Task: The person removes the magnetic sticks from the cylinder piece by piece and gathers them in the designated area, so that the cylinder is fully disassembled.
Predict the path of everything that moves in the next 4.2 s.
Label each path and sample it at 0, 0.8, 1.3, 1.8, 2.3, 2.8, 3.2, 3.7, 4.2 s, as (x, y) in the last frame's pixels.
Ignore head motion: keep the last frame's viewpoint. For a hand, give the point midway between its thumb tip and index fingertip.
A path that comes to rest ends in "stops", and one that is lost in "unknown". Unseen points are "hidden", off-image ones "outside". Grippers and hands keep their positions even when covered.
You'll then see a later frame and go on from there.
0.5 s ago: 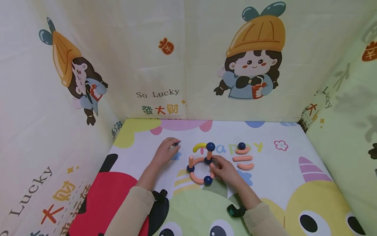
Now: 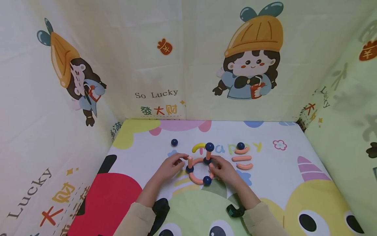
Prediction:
straight pink magnetic stick: (190, 163) (190, 162) (188, 161) (189, 161) (186, 161) (176, 153) (174, 149) stops
left hand: (186, 161) (191, 165) (191, 165) (191, 166) (186, 164) (175, 155) (172, 151) stops

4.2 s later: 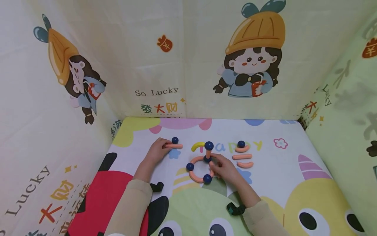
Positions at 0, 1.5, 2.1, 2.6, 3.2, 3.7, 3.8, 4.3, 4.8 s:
curved yellow magnetic stick: (197, 145) (198, 145) (198, 145) (193, 144) (182, 148) (176, 151) stops
left hand: (171, 147) (195, 149) (196, 149) (191, 148) (179, 151) (172, 151) stops

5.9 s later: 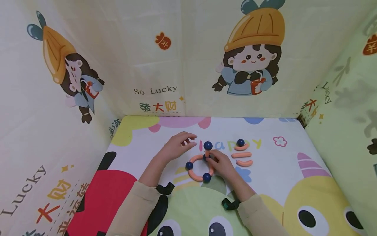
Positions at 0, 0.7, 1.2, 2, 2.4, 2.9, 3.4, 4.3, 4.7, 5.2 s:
dark blue magnetic ball: (208, 146) (208, 145) (201, 140) (170, 134) (166, 138) stops
left hand: (196, 142) (210, 146) (203, 139) (170, 134) (167, 137) (167, 138) (170, 131) (208, 149) stops

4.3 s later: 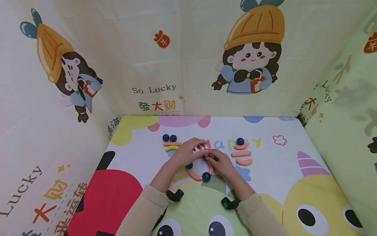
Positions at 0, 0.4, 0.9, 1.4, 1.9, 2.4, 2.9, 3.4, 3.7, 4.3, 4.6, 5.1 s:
straight pink magnetic stick: (207, 150) (207, 149) (207, 149) (203, 150) (198, 149) (195, 151) (194, 152) (187, 150) (177, 150) (173, 152) stops
left hand: (207, 149) (208, 152) (209, 151) (203, 147) (195, 146) (191, 149) (189, 150) (182, 149) (173, 151) (167, 153) stops

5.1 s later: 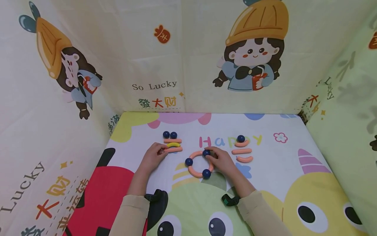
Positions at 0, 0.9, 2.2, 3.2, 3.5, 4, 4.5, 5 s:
curved pink magnetic stick: (194, 172) (196, 174) (196, 174) (197, 174) (198, 174) (197, 175) (183, 162) (175, 157)
left hand: (167, 151) (196, 171) (198, 177) (197, 175) (197, 176) (197, 177) (184, 166) (176, 160)
right hand: (205, 154) (206, 153) (204, 176) stops

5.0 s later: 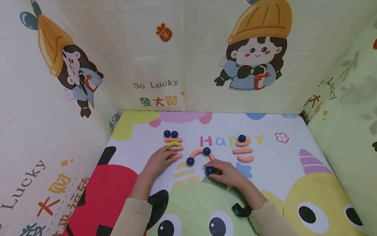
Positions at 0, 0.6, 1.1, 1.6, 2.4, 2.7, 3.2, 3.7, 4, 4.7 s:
dark blue magnetic ball: (190, 161) (190, 161) (190, 161) (190, 162) (184, 156) (177, 144) (173, 127) (170, 126) (171, 127) (172, 128)
left hand: (177, 159) (176, 157) (185, 160) (193, 164) (187, 158) (179, 145) (174, 128) (170, 125) stops
right hand: (207, 173) (213, 164) stops

